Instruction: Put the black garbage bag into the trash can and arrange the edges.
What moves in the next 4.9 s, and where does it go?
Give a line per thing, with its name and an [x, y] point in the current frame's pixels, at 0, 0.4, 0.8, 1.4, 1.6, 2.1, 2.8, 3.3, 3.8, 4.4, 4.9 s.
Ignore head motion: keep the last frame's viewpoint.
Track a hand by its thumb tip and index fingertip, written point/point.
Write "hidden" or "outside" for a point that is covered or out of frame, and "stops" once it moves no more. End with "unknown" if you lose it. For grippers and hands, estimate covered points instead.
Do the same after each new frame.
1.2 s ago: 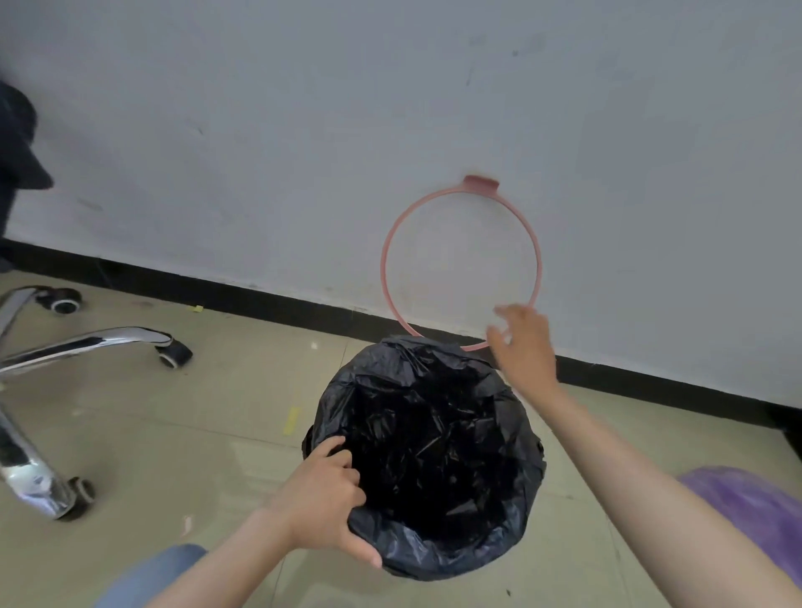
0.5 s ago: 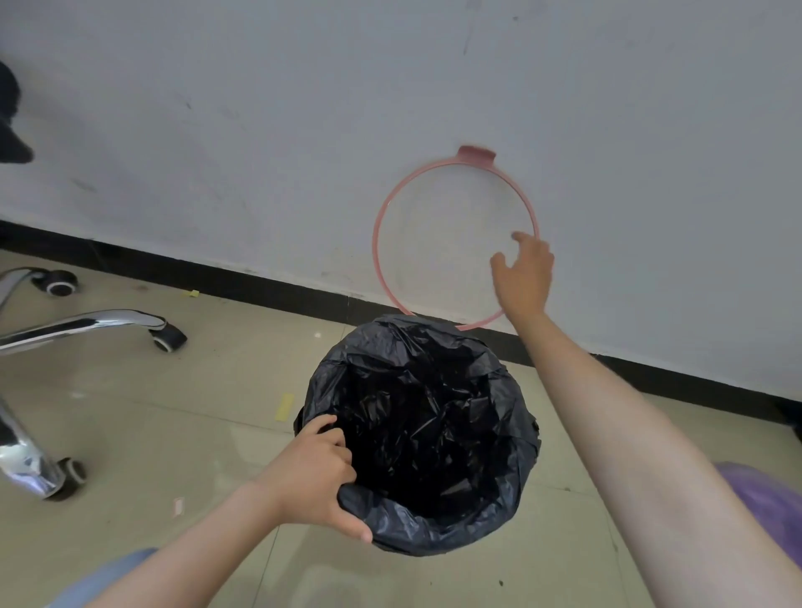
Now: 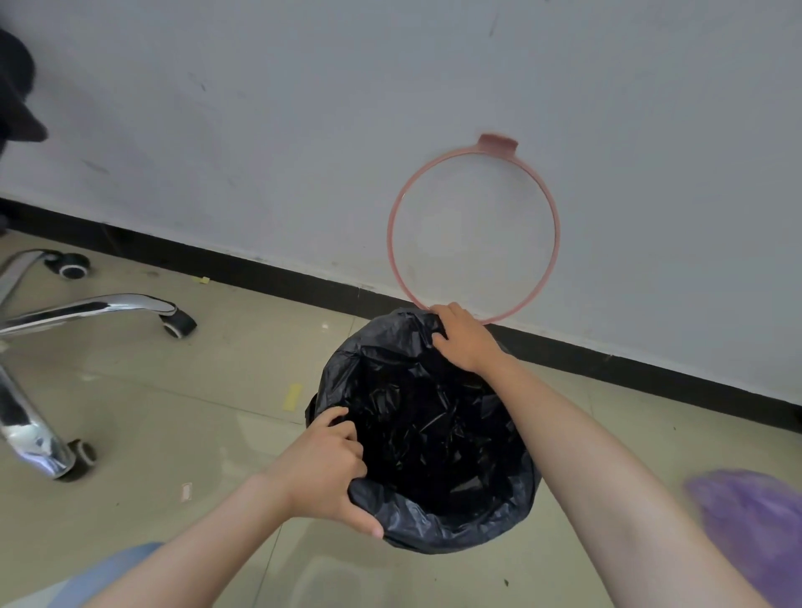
pink plastic trash can ring: [474, 237] [475, 235] [473, 227] [388, 384] [401, 393] [440, 413] [449, 418] [443, 435] [437, 429] [438, 429] [440, 421]
left hand: [391, 519]/[340, 492] [385, 529]/[354, 473] [388, 530]/[357, 473] [361, 503]/[338, 438] [360, 497]/[339, 455] [359, 505]/[325, 394] [359, 408]/[350, 369] [342, 435]/[354, 390] [346, 413]/[351, 381] [340, 395]/[330, 377] [377, 371]/[364, 326]
right hand: [438, 334]/[432, 310] [528, 237]/[559, 213] [540, 217]/[564, 198] [419, 479]/[416, 433] [436, 481]/[444, 476] [515, 486]/[505, 478] [504, 434]/[521, 391] [430, 542]/[424, 509] [424, 533]/[408, 489] [420, 543]/[418, 463] [535, 420]/[519, 369]

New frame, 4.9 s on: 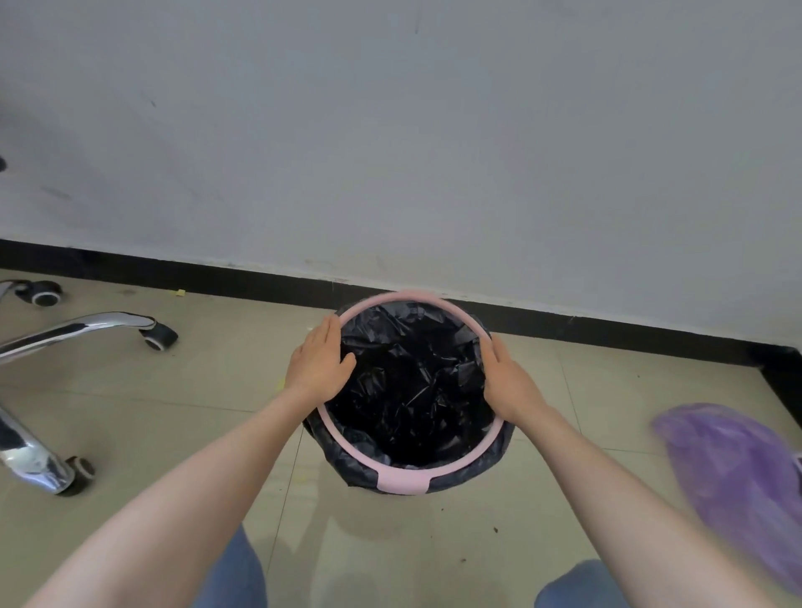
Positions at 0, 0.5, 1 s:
left hand: [351, 351]/[335, 312] [333, 350]/[327, 318] [345, 352]/[335, 333]
right hand: [498, 377]/[481, 334] [486, 372]/[483, 334] [464, 360]/[483, 329]

